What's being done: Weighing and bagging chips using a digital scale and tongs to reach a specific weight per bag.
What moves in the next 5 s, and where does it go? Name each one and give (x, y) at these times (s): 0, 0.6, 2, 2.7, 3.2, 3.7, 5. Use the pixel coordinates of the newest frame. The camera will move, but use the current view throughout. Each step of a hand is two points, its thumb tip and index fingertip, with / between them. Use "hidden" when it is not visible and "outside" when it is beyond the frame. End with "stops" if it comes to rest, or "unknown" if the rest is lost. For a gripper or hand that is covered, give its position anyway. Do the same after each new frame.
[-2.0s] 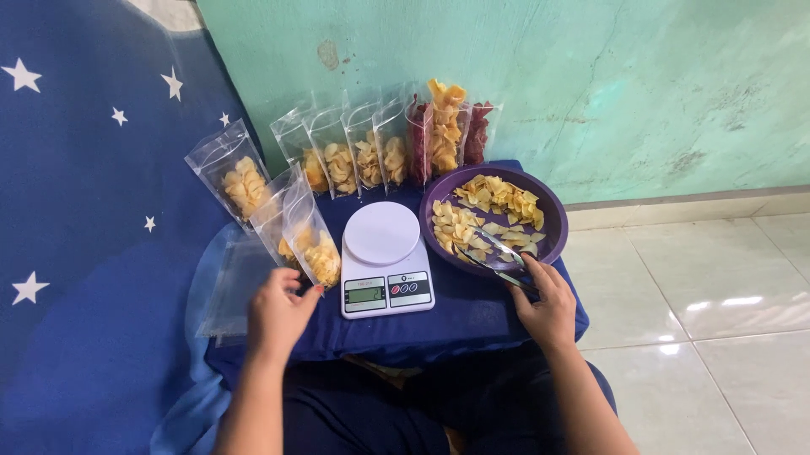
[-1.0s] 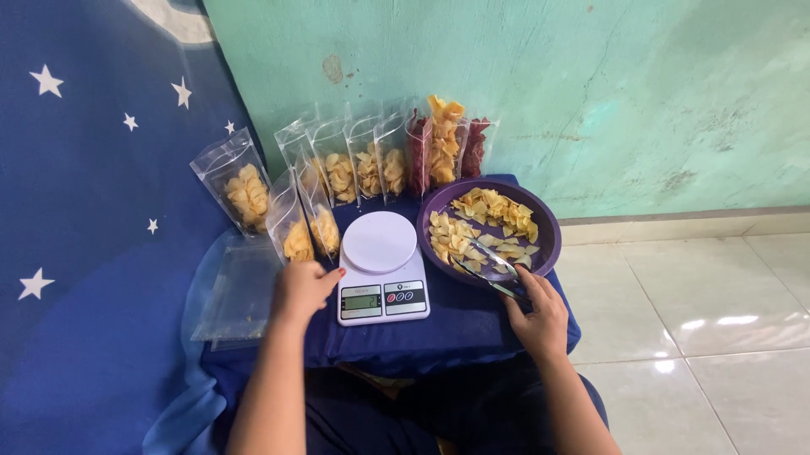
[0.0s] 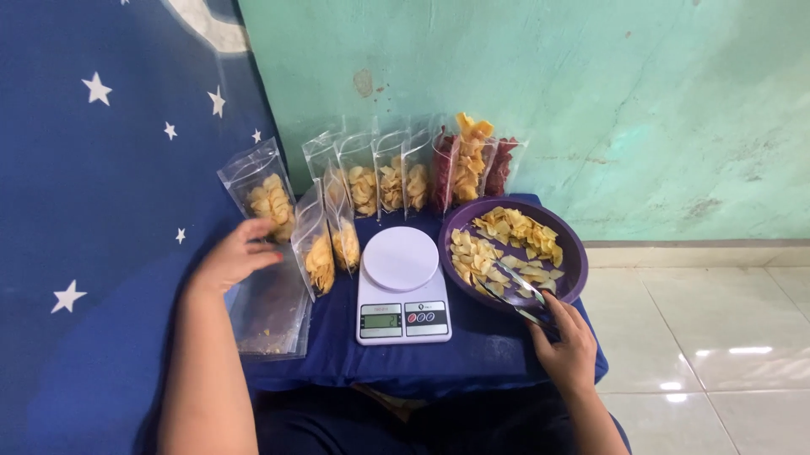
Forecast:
metal tongs: (518, 294) (520, 297) (517, 295) (512, 296) (517, 295) (556, 282) (567, 266)
clear pouch partly filled with chips: (314, 249) (314, 249) (314, 249) (310, 251) (305, 258) (363, 288) (357, 285)
clear pouch of yellow chips: (262, 195) (270, 183) (265, 170) stops
left hand: (274, 260)/(271, 225) (276, 211)/(263, 211) (270, 196)/(281, 206) (308, 285)/(317, 215) (315, 273)/(306, 224) (394, 314)/(349, 264) (391, 325)/(341, 269)
right hand: (532, 327)/(547, 294) (531, 328)/(545, 294) (530, 328)/(544, 295) (530, 328)/(543, 295) (531, 327)/(548, 294) (565, 316)/(580, 283) (597, 296)/(597, 293)

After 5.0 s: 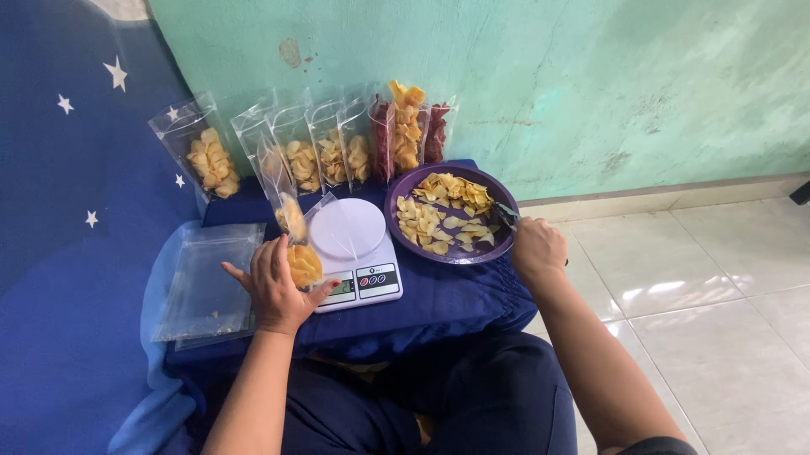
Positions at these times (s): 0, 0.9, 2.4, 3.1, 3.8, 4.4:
metal tongs: (502, 215) (504, 221) (468, 207) (494, 216) (506, 211) (480, 208)
right hand: (528, 237)/(529, 235) (517, 245)/(521, 230) (497, 239)/(493, 210) (520, 225)/(521, 220) (519, 237)/(523, 218) (494, 237)/(499, 216)

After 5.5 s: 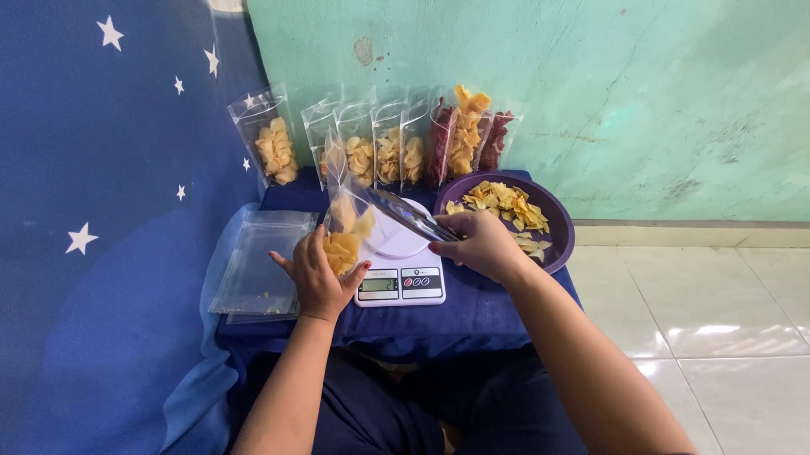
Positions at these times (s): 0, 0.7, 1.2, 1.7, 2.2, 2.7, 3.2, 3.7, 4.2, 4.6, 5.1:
metal tongs: (413, 217) (452, 280) (466, 270) (468, 269) (470, 270) (468, 268) (470, 270) (472, 269) (476, 260) stops
clear pouch partly filled with chips: (346, 236) (319, 240) (316, 241) (324, 238) (330, 240) (329, 239) (308, 233) (327, 224) (395, 185) stops
left hand: (371, 261)/(324, 225) (323, 266)/(307, 234) (357, 264)/(320, 246) (359, 272)/(332, 243) (352, 280)/(332, 241) (366, 282)/(306, 227) (363, 249)/(288, 233) (369, 242)/(308, 226) (422, 217)/(370, 195) (413, 217)/(358, 188) (415, 223)/(370, 186)
right hand: (429, 250)/(431, 223) (478, 296)/(471, 273) (484, 288)/(485, 266) (485, 288)/(489, 266) (485, 289)/(489, 267) (485, 289)/(489, 267) (485, 289)/(490, 268) (486, 287)/(492, 268) (488, 283)/(498, 263) stops

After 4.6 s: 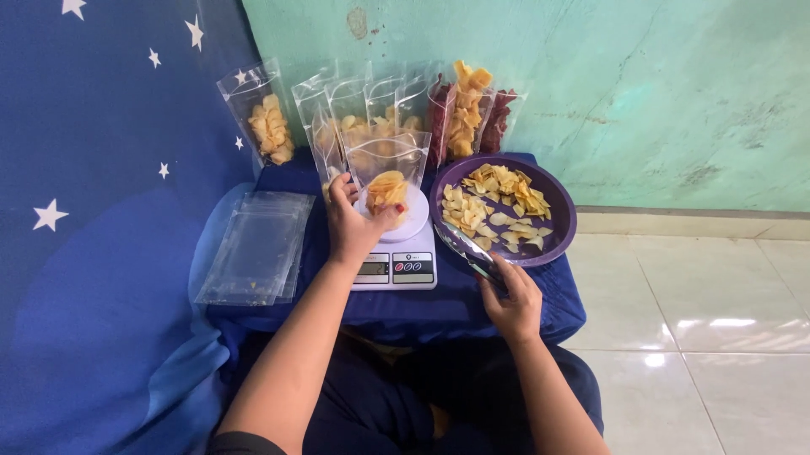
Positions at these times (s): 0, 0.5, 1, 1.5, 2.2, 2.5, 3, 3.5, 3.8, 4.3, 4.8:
metal tongs: (468, 252) (467, 252) (465, 251) (471, 248) (529, 214) (524, 207) (530, 210) (502, 210) (459, 223) (426, 218) (467, 202)
clear pouch partly filled with chips: (386, 174) (386, 173) (386, 179) (321, 228) (339, 228) (338, 227) (339, 227) (345, 232) (346, 230) (345, 232) (315, 217)
left hand: (402, 205)/(345, 173) (404, 210)/(358, 171) (405, 220)/(379, 190) (345, 241)/(304, 226) (347, 249)/(319, 225) (345, 250)/(318, 225) (346, 250)/(318, 225) (346, 252)/(322, 226) (344, 252)/(322, 228) (343, 253)/(322, 227) (342, 250)/(305, 228)
right hand: (480, 275)/(491, 255) (480, 274)/(489, 254) (478, 276)/(487, 255) (488, 275)/(495, 253) (558, 235)/(557, 213) (548, 217)/(550, 213) (549, 234)/(553, 222) (528, 243)/(532, 212) (501, 248)/(489, 214) (466, 234)/(446, 202) (504, 236)/(496, 194)

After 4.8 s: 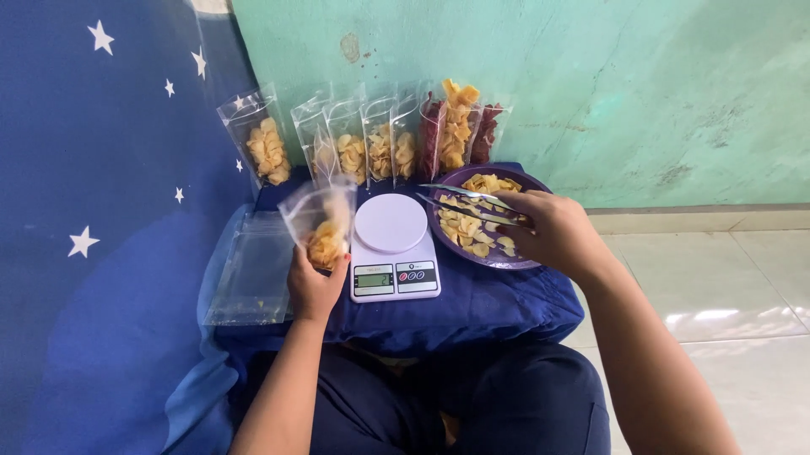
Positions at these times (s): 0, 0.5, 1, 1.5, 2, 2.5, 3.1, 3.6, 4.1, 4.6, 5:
metal tongs: (471, 205) (548, 218) (544, 227) (546, 225) (544, 225) (511, 211) (502, 235) (503, 234) (502, 234) (496, 231) (502, 239)
clear pouch partly filled with chips: (321, 227) (314, 223) (316, 229) (323, 229) (341, 235) stops
right hand: (507, 235)/(498, 196) (562, 246)/(573, 219) (562, 247)/(567, 244) (565, 251)/(570, 245) (559, 253)/(565, 236) (541, 239)/(536, 207) (535, 240)/(522, 229) (535, 236)/(523, 227) (535, 245)/(523, 231) (524, 243)/(512, 221) (538, 245)/(519, 230)

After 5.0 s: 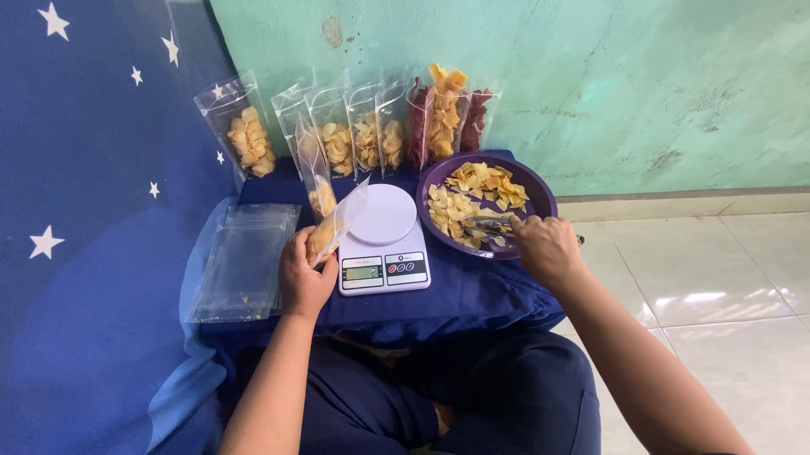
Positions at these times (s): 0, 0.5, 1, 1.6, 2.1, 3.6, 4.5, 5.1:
metal tongs: (494, 227) (499, 225) (504, 220) (507, 230) (506, 233) (393, 205) (505, 212) (508, 219)
clear pouch partly filled with chips: (333, 227) (331, 226) (331, 226) (331, 226) (330, 225) (334, 231) (311, 222) (305, 222)
right hand: (530, 233)/(510, 218) (535, 245)/(519, 225) (528, 245)/(524, 222) (533, 252)/(525, 229) (534, 253)/(530, 227) (448, 205)/(420, 189) (546, 241)/(534, 210) (547, 222)/(532, 218)

